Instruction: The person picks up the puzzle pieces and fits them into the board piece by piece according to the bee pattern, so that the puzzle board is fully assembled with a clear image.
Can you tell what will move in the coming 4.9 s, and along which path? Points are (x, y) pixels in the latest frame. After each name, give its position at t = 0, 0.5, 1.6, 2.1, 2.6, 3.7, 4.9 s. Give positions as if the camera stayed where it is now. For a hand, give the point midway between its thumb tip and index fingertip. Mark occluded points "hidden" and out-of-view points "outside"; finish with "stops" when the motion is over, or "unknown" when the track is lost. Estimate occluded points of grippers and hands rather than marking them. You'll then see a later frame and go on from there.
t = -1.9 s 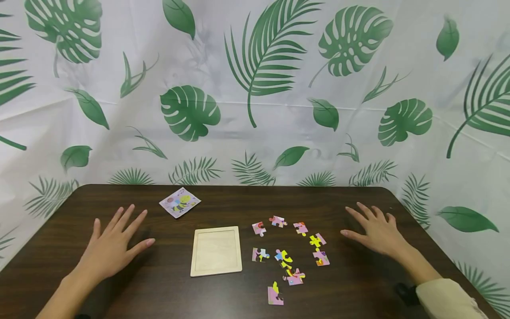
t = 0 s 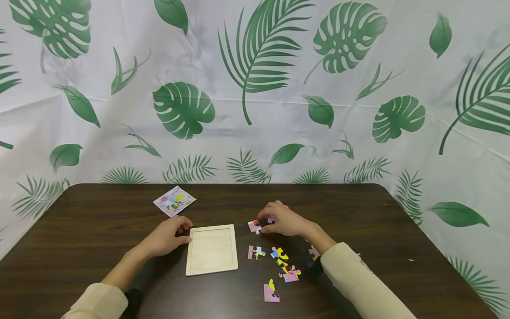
pink corner puzzle piece with red patch: (254, 226) (254, 226) (255, 228) (255, 227) (248, 223) (206, 240) (200, 238)
right hand: (262, 225) (261, 226) (261, 227) (261, 227) (255, 224) (215, 240) (208, 237)

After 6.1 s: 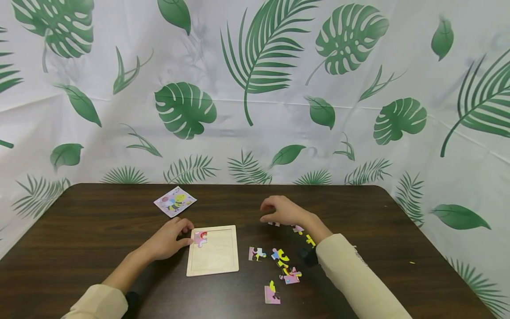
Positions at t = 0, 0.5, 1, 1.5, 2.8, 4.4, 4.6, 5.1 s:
pink edge puzzle piece with red tab: (274, 222) (273, 219) (274, 219) (274, 219) (267, 219) (213, 235) stops
right hand: (263, 216) (280, 219) (280, 222) (280, 222) (274, 222) (221, 237) stops

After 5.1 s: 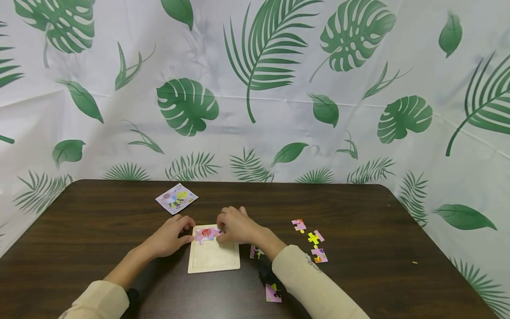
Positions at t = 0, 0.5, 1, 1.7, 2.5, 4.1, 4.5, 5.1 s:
right hand: (221, 236) (220, 235) (220, 235) (220, 235) (225, 231) (300, 221) (304, 223) (304, 225)

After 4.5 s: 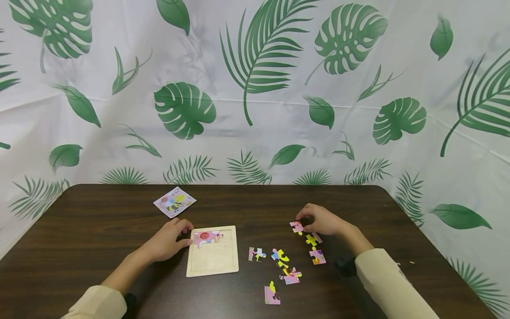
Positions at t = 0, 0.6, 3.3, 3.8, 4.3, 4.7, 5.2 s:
pink corner puzzle piece with yellow tab: (296, 227) (297, 227) (262, 222) (239, 230) (226, 235) stops
right hand: (302, 225) (302, 227) (268, 222) (246, 229) (232, 236) stops

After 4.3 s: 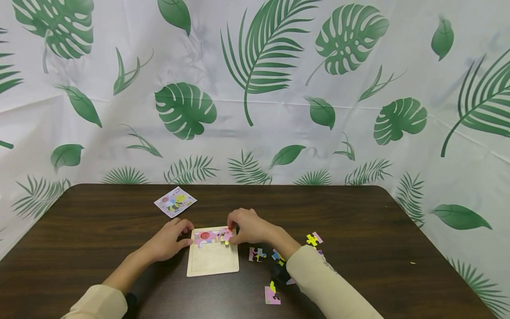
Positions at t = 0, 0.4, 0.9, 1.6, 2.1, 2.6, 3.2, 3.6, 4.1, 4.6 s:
right hand: (232, 236) (232, 237) (230, 238) (228, 238) (229, 238) (229, 237) (230, 236) (236, 234) (248, 240) (259, 252)

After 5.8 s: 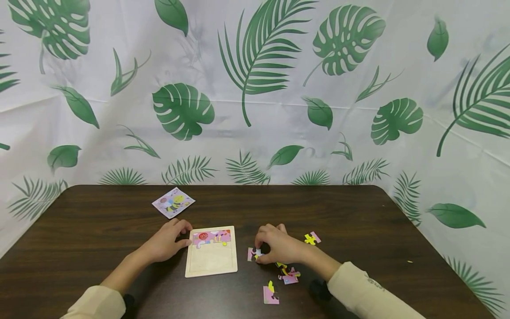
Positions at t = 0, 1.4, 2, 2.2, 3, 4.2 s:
pink and light blue edge puzzle piece: (255, 254) (252, 250) (236, 248) (230, 249) (204, 250) (200, 250)
right hand: (260, 257) (257, 253) (241, 250) (235, 251) (212, 251) (205, 253)

